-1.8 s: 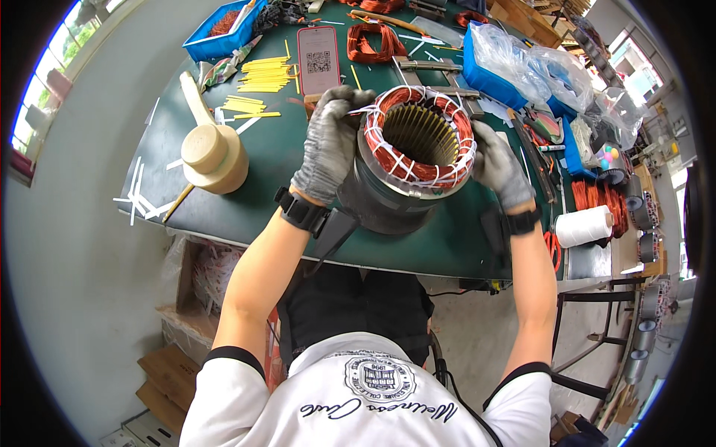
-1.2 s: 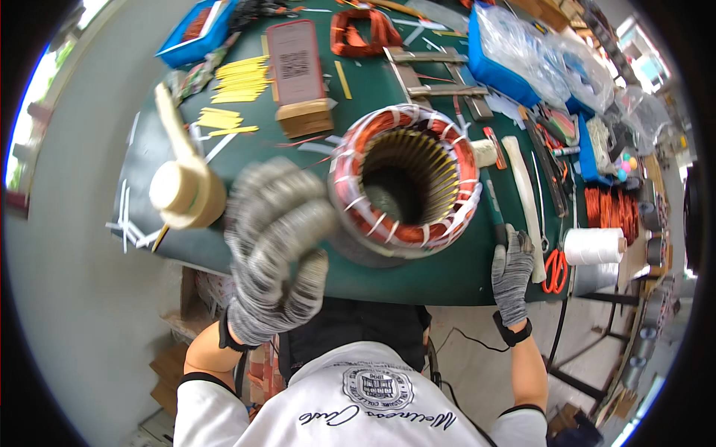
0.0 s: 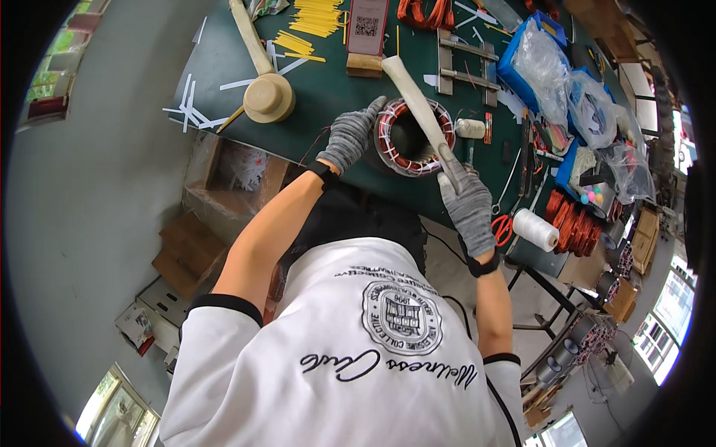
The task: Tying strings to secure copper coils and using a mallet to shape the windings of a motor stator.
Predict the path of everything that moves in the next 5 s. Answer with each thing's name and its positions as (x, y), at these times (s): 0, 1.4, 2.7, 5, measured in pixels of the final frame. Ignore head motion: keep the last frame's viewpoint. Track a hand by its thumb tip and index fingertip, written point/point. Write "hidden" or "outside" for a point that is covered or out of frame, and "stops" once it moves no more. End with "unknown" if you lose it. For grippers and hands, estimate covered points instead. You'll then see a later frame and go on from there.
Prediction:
long white plastic shaping bar: (420, 110) (503, 153) (493, 153) (493, 153)
left hand: (368, 125)/(380, 96) (361, 128)/(368, 97) (390, 144)/(391, 137) (390, 140)/(389, 128)
right hand: (445, 182)/(445, 156) (485, 192)/(500, 175) (591, 94)/(564, 77) (573, 262)/(575, 244)

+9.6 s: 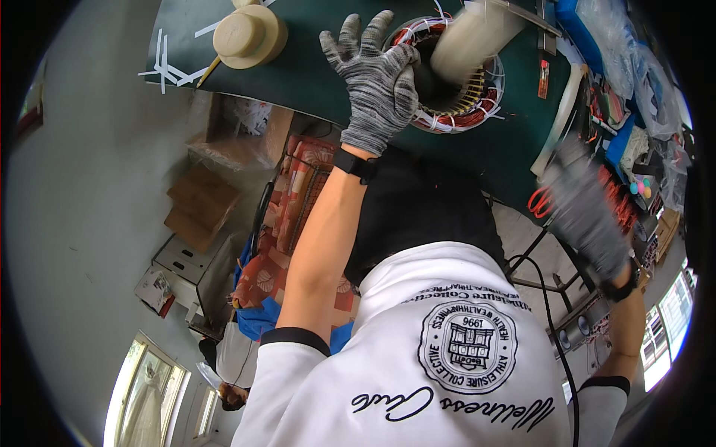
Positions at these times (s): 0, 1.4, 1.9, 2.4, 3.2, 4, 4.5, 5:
motor stator with copper windings: (443, 76) (437, 78) (454, 72) (438, 74) (440, 73) (455, 80) (463, 77) (465, 80)
white mallet with green handle: (487, 45) (597, 45) hidden hidden hidden hidden (638, 78) (510, 42)
left hand: (409, 70)/(411, 63) (408, 49)/(423, 39) (409, 78)/(419, 66) (423, 81)/(430, 66) (437, 71)/(436, 57) (435, 83)/(431, 64) (443, 83)/(440, 71) (430, 81)/(433, 69)
right hand: (555, 170)/(567, 130) (623, 135)/(619, 114) unknown

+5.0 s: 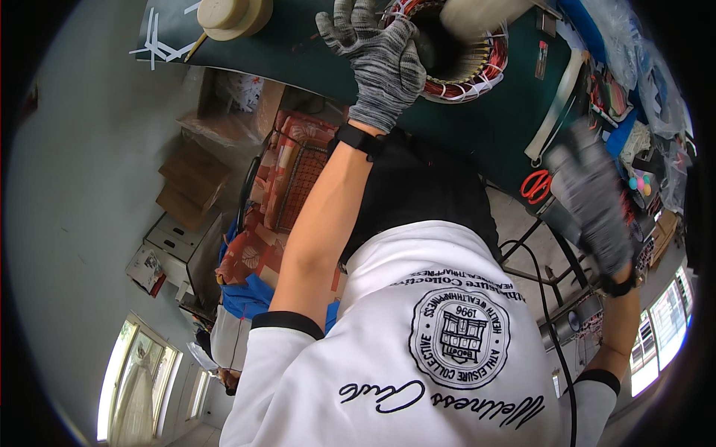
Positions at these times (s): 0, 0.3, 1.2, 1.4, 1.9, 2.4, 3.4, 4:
motor stator with copper windings: (447, 50) (452, 53) (432, 52) (435, 47) (431, 21) (426, 58) (436, 54) (480, 54)
white mallet with green handle: (498, 16) (509, 27) (532, 54) (530, 62) stops
beige stepped cylindrical forming plug: (234, 15) (234, 15) (234, 15) (234, 15) (234, 15) (245, 21) (484, 65) (503, 55)
left hand: (409, 51)/(413, 39) (407, 57)/(407, 39) (422, 19)/(428, 2) outside (86, 35)/outside (249, 43)/(233, 18) (453, 67)/(458, 41) (480, 22)/(482, 12)
right hand: (557, 170)/(560, 136) (596, 143)/(596, 103) (515, 82)/(521, 72) (476, 44)/(488, 26) (433, 145)/(438, 158) (467, 89)/(495, 64) (473, 51)/(470, 35) (529, 122)/(550, 117)

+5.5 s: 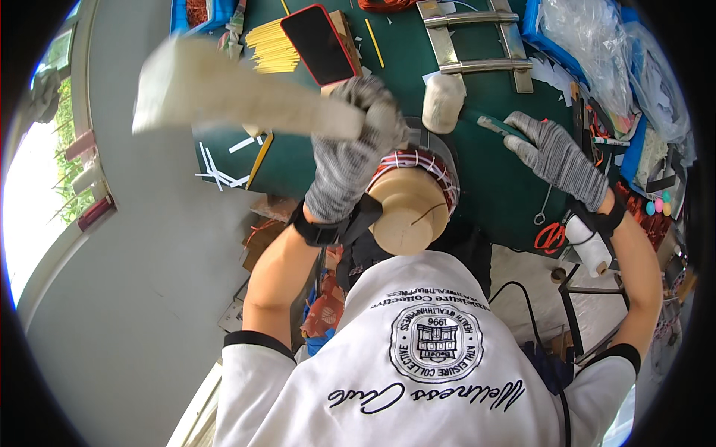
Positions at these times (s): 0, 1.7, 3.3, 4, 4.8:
white mallet with green handle: (461, 111) (450, 123) (436, 7) (494, 63) (452, 124)
long white plastic shaping bar: (280, 106) (358, 149) (299, 223) (333, 228) (357, 134)
left hand: (376, 106)/(374, 118) (342, 169)/(338, 164) (393, 164)/(377, 171) (411, 191)/(402, 190) (365, 154)/(366, 145)
right hand: (514, 133)/(513, 116) (450, 187)/(461, 168) (471, 72)/(463, 76) (494, 142)/(491, 132) (458, 175)/(462, 167)

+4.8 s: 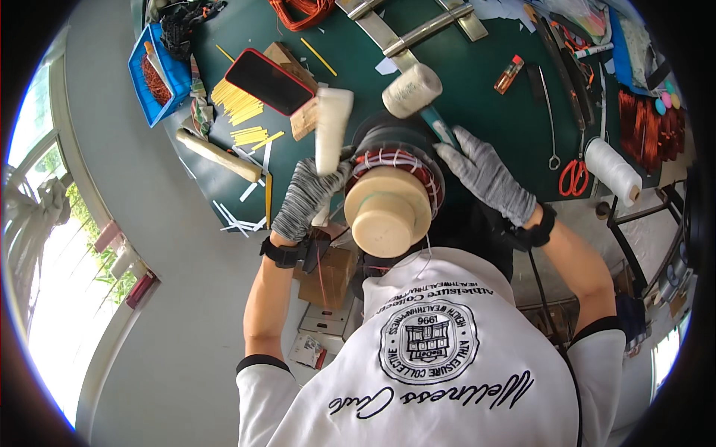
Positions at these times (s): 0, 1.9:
motor stator with copper windings: (394, 159) (390, 121)
white mallet with green handle: (422, 103) (440, 136)
long white plastic shaping bar: (329, 151) (307, 218)
left hand: (345, 165)/(346, 156) (419, 210)/(392, 204)
right hand: (443, 152)/(448, 141) (498, 145)/(491, 131)

